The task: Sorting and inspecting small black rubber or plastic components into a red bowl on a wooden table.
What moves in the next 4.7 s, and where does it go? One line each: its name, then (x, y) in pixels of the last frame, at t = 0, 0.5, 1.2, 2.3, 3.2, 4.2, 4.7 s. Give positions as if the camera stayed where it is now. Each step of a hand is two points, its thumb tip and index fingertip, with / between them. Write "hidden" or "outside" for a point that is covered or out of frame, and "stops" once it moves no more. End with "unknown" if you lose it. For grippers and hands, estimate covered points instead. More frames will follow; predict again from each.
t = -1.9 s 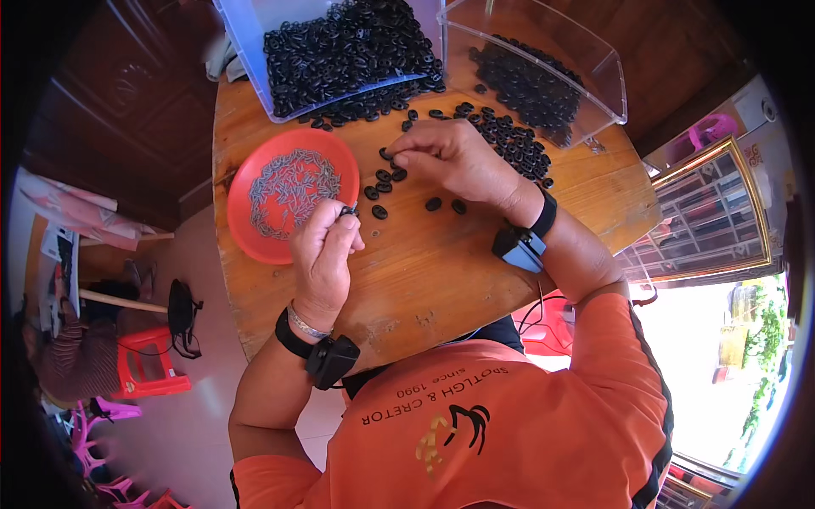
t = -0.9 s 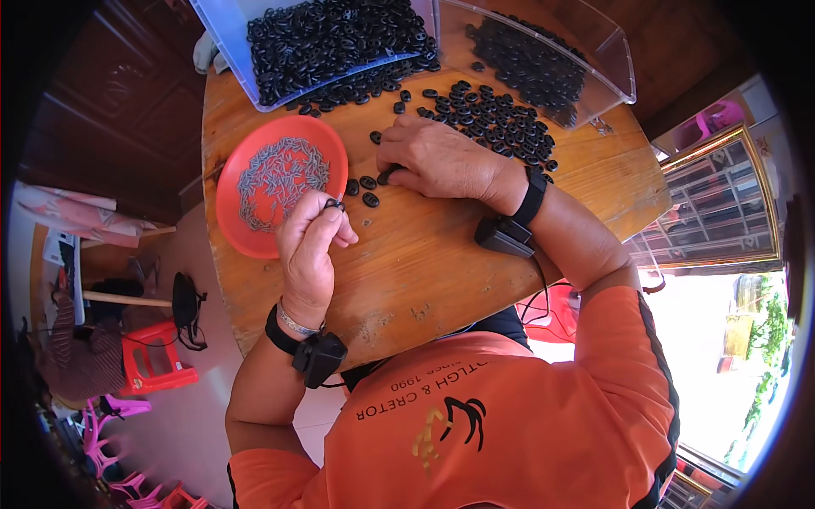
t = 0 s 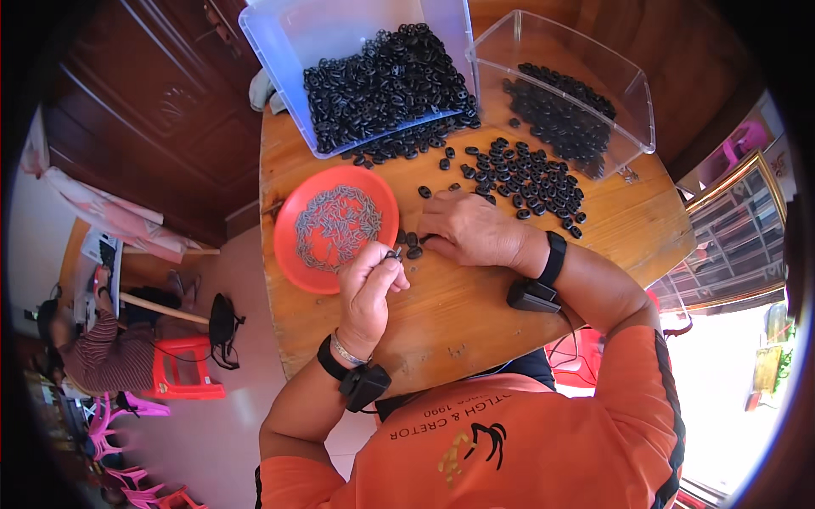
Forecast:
black plastic cord-lock plunger: (392, 255) (403, 253) (423, 252) (431, 247) (423, 249) (424, 256) (420, 258)
black oval cord-lock shell: (422, 241) (428, 221) (431, 244) (437, 235) (434, 236) (426, 249) (420, 253)
left hand: (391, 260)/(396, 272) (400, 257)/(407, 264) (419, 255)/(427, 263) (425, 247)/(437, 254) (423, 252)/(426, 261) (425, 258)/(425, 269) (416, 261)/(423, 269)
right hand: (435, 246)/(431, 237) (436, 231)/(419, 216) (439, 257)/(424, 244) (444, 241)/(431, 232) (443, 233)/(433, 229) (435, 252)/(427, 245) (428, 270)/(420, 253)

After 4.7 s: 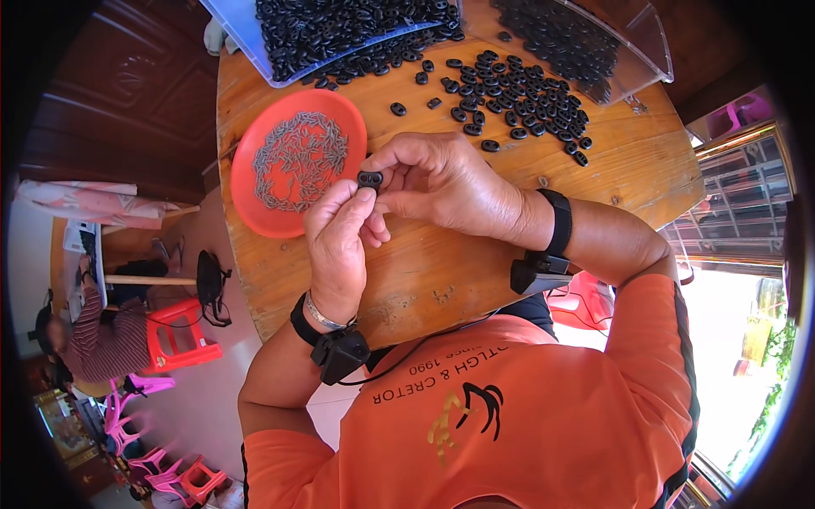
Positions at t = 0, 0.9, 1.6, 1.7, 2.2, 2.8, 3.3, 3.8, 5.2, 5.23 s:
black plastic cord-lock plunger: (434, 103) (434, 103) (434, 103) (434, 103) (434, 103) (429, 102) (400, 140) (381, 185) (372, 179) (373, 180)
left hand: (362, 191)/(375, 203) (450, 148)/(476, 164) (446, 175)/(470, 190) (447, 179)/(471, 194) (407, 179)/(440, 184) (361, 218)/(377, 220) (336, 201)/(366, 204) (351, 188)/(374, 195) (327, 213)/(331, 214) (327, 214)/(331, 216)
right hand: (381, 204)/(367, 178) (490, 192)/(493, 161) (478, 218)/(477, 187) (480, 219)/(477, 191) (547, 45)/(542, 3) (422, 102)/(418, 98) (381, 157)/(378, 146) (385, 207)/(369, 189) (344, 209)/(336, 201) (346, 210)/(340, 202)

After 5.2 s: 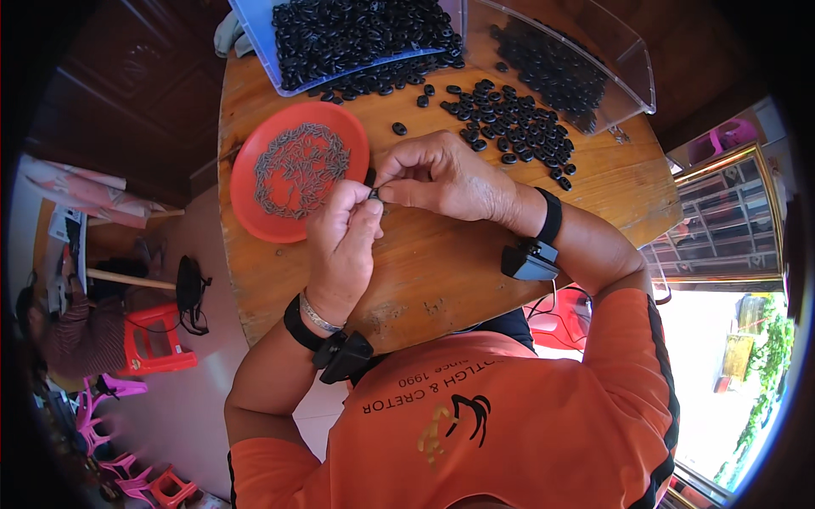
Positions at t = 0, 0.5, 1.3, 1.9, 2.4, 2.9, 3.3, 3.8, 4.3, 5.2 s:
black plastic cord-lock plunger: (374, 193) (371, 205) (347, 256) (327, 259) (360, 240) (372, 240) (373, 241) (355, 236) (311, 205) (312, 181)
small metal spring: hidden hidden hidden hidden hidden hidden hidden hidden (263, 182) (281, 185)
left hand: (370, 202)/(371, 204) (331, 207)/(353, 213) (237, 315)/(245, 309) (218, 323)/(220, 318) (273, 282)/(279, 282) (290, 277)/(297, 277) (292, 276)/(298, 276) (267, 281)/(274, 279) (242, 247)/(256, 246) (272, 198)/(283, 199)
right hand: (387, 200)/(380, 192) (354, 212)/(342, 203) (227, 247)/(216, 234) (209, 232)/(204, 229) (250, 198)/(246, 189) (257, 199)/(258, 196) (250, 209)/(251, 204) (238, 213)/(239, 206) (270, 191)/(260, 178) (289, 180)/(282, 183)

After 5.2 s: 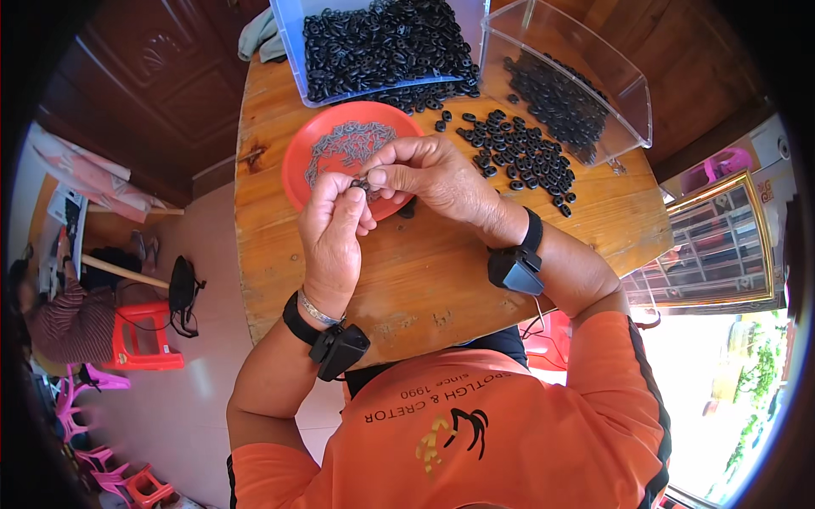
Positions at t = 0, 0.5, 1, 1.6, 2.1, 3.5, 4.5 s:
black plastic cord-lock plunger: (359, 185) (384, 187) (390, 189) (396, 196) (412, 187) (451, 202) (441, 203)
black oval cord-lock shell: (458, 206) (458, 206) (458, 206) (458, 206) (458, 206) (407, 200) (393, 202)
small metal spring: (364, 178) (393, 183) (397, 186) (405, 192) (418, 183) (455, 200) hidden
left hand: (356, 188)/(362, 191) (382, 191)/(378, 195) (388, 193)/(385, 195) (396, 200)/(397, 205) (410, 191)/(412, 192) (451, 204)/(448, 212) (437, 204)/(437, 216)
right hand: (374, 174)/(363, 177) (406, 180)/(406, 174) (407, 185)/(407, 179) (429, 190)/(424, 183) (504, 198)/(500, 190) (472, 197)/(458, 189) (446, 217)/(440, 188)

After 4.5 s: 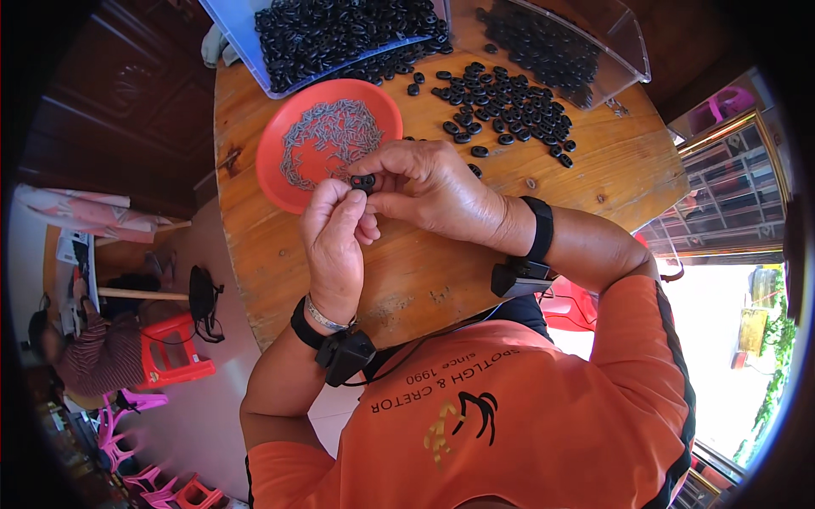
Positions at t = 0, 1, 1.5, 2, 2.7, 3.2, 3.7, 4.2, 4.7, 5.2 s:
black plastic cord-lock plunger: (359, 188) (371, 177) (375, 176) (395, 168) (390, 177) (389, 183) (387, 181) (384, 176) hidden hidden
black oval cord-lock shell: (364, 182) (376, 173) (379, 175) (397, 164) (392, 173) (393, 180) (392, 180) (388, 176) hidden hidden
left hand: (354, 191)/(359, 205) (366, 182)/(373, 194) (371, 179)/(382, 195) (391, 172)/(397, 188) (391, 183)/(389, 196) (384, 187)/(387, 199) (384, 181)/(388, 198) (380, 176)/(388, 188) (392, 164)/(405, 179) (406, 167)/(422, 181)
right hand: (369, 204)/(353, 172) (389, 189)/(368, 159) (394, 189)/(373, 164) (415, 173)/(393, 148) (411, 174)/(392, 163) (405, 201)/(387, 172) (405, 199)/(389, 172) (399, 199)/(381, 167) (414, 185)/(400, 157) (435, 192)/(418, 166)

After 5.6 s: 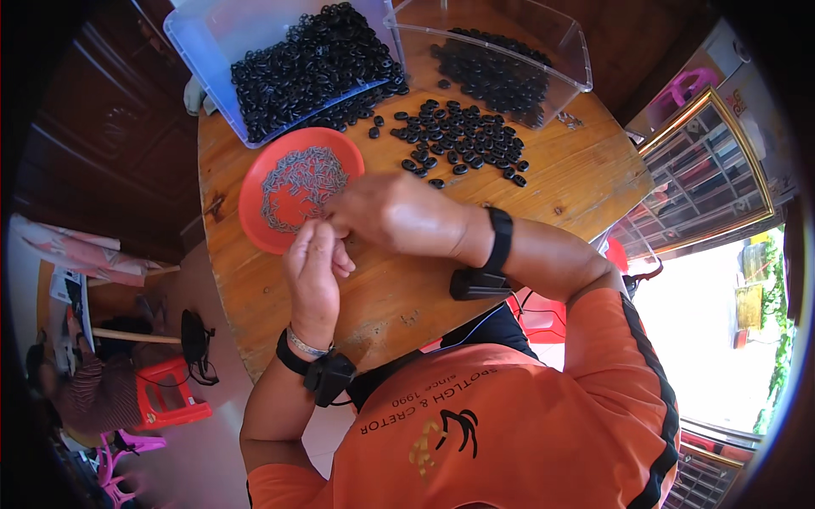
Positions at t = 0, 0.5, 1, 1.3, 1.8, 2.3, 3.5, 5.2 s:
left hand: (330, 227)/(347, 234) (300, 266)/(309, 271) (299, 254)/(306, 260) (274, 243)/(272, 236) (291, 247)/(283, 230) (296, 238)/(295, 228) (320, 225)/(316, 215) (266, 236)/(271, 246)
right hand: (358, 221)/(344, 207) (385, 105)/(383, 88) (339, 160)/(334, 151) (311, 133)/(302, 131) (335, 123)/(324, 118) (357, 133)/(341, 126) (374, 160)/(370, 152) (319, 190)/(315, 180)

